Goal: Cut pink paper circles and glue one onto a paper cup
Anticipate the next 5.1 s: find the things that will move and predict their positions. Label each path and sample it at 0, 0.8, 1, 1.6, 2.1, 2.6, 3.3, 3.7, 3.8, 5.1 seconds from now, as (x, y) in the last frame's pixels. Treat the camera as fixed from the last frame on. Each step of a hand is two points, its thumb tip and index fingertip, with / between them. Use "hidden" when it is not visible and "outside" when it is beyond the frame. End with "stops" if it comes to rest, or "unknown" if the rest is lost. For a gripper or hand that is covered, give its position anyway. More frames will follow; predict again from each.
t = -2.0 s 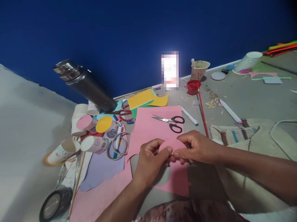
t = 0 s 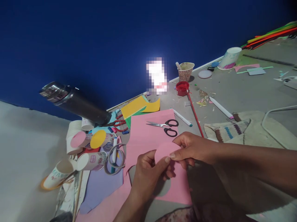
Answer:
pink paper circle: (167, 150) (169, 156) (167, 156) (167, 158) (168, 159) (166, 153) (168, 149) stops
left hand: (172, 155)/(173, 162) (169, 154)/(168, 160) (166, 152)/(165, 161) (166, 153)/(165, 162) (165, 152)/(164, 164) (168, 155)/(170, 162) (163, 155)/(163, 161) (163, 155)/(163, 162) (164, 155)/(164, 162) (165, 153)/(164, 162)
right hand: (169, 159)/(175, 164) (174, 165)/(179, 168) (170, 166)/(179, 163) (168, 163)/(183, 162) (168, 166)/(179, 166) (166, 161)/(179, 161) (167, 156)/(174, 158) (168, 160)/(171, 161) (168, 160)/(171, 158) (177, 150)/(170, 144)

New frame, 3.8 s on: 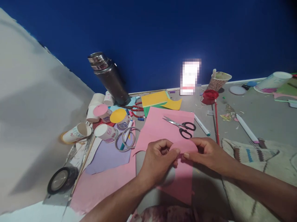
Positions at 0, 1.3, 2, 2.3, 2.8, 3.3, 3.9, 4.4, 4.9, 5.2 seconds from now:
pink paper circle: (184, 147) (184, 146) (184, 149) (182, 147) (180, 147) (177, 144) (168, 134) (162, 130) stops
black-handled scissors: (180, 126) (180, 126) (180, 126) (180, 126) (180, 126) (180, 126) (182, 127) (190, 136) (185, 145) (181, 151)
left hand: (180, 149)/(178, 156) (181, 148)/(177, 156) (184, 146)/(180, 147) (180, 143)/(177, 151) (176, 142)/(171, 148) (175, 141)/(172, 147) (162, 135)/(156, 123) (155, 130)/(155, 133) (153, 129)/(147, 123) (156, 130)/(150, 125)
right hand: (182, 156)/(183, 156) (192, 150)/(187, 143) (194, 144)/(191, 147) (195, 144)/(189, 149) (196, 141)/(188, 143) (206, 118)/(203, 118) (187, 132)/(190, 134) (188, 149)/(190, 150) unknown

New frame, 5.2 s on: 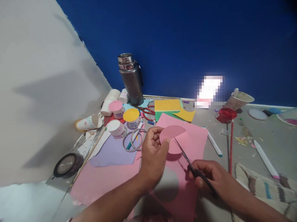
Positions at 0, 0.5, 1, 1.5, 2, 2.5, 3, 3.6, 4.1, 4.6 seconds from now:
pink paper circle: (173, 139) (172, 139) (174, 143) (174, 144) (174, 144) stops
left hand: (169, 138)/(163, 131) (170, 137)/(164, 131) (173, 140)/(168, 134) (175, 142)/(169, 135) (176, 142)/(169, 135) (176, 142)/(170, 135) (177, 143)/(171, 135) stops
right hand: (190, 181)/(195, 183) (187, 181)/(201, 183) (187, 183)/(201, 187) (192, 180)/(198, 188) stops

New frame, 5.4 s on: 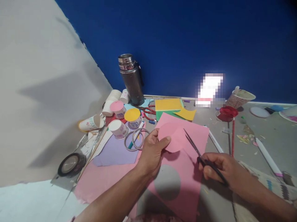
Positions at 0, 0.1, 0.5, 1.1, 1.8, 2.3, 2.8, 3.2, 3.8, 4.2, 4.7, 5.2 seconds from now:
pink paper circle: (172, 138) (173, 137) (175, 142) (187, 157) (191, 161) (193, 165) (191, 167) (193, 170) (190, 168) (190, 171) (191, 172) (189, 169)
left hand: (175, 136)/(169, 130) (176, 138)/(170, 130) (181, 145)/(175, 134) (191, 153)/(185, 146) (187, 150)/(183, 150) (191, 154)/(187, 154) (190, 155)/(188, 158) (192, 162)/(192, 161) (190, 160)/(190, 160) (188, 160)/(191, 161) (190, 162)/(195, 165) (189, 158)/(185, 161)
right hand: (196, 170)/(208, 175) (195, 162)/(207, 165) (199, 159)/(205, 158) (194, 160)/(202, 168) (199, 153)/(200, 160) (200, 154)/(197, 160) (195, 160)/(195, 162) (197, 160)/(199, 166) (197, 161)/(201, 168) (196, 161)/(197, 168) (193, 163)/(194, 167) (198, 158)/(200, 169)

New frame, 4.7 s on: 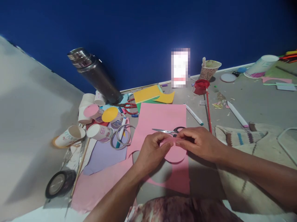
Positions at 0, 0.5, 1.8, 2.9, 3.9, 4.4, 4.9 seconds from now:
pink paper circle: (174, 150) (172, 148) (172, 143) (168, 143) (171, 137) (172, 137) (166, 134)
left hand: (172, 142)/(177, 143) (170, 139)/(168, 142) (169, 136)/(166, 143) (166, 133)/(161, 143) (166, 137)/(165, 144) (177, 141)/(178, 144) (169, 136)/(170, 141)
right hand: (175, 142)/(178, 145) (176, 136)/(182, 145) (179, 135)/(187, 142) (181, 141)/(178, 144) (175, 142)/(179, 142) (178, 132)/(186, 142) (180, 137)/(179, 136)

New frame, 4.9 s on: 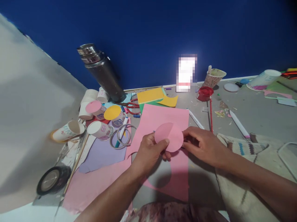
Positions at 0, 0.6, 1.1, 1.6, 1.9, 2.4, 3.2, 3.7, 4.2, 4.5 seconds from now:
pink paper circle: (169, 137) (160, 130) (156, 127) (152, 125) (153, 127) (161, 131) (162, 131) (161, 133) stops
black-handled scissors: (179, 133) (180, 131) (184, 136) (180, 145) (178, 145) (176, 145) (176, 145) (176, 146) stops
left hand: (172, 140)/(172, 144) (161, 131)/(159, 135) (158, 128)/(156, 133) (153, 126)/(152, 131) (155, 127)/(155, 132) (161, 132)/(162, 136) (161, 132)/(163, 135) (161, 132)/(164, 136) (160, 133)/(161, 139) (161, 133)/(162, 139)
right hand: (182, 142)/(181, 140) (184, 137)/(185, 139) (185, 157)/(188, 152) (183, 160)/(189, 159) (179, 161)/(188, 159) (180, 158)/(187, 160) (179, 159)/(187, 160) (178, 160)/(187, 161) (177, 160)/(188, 162) (175, 161)/(187, 162)

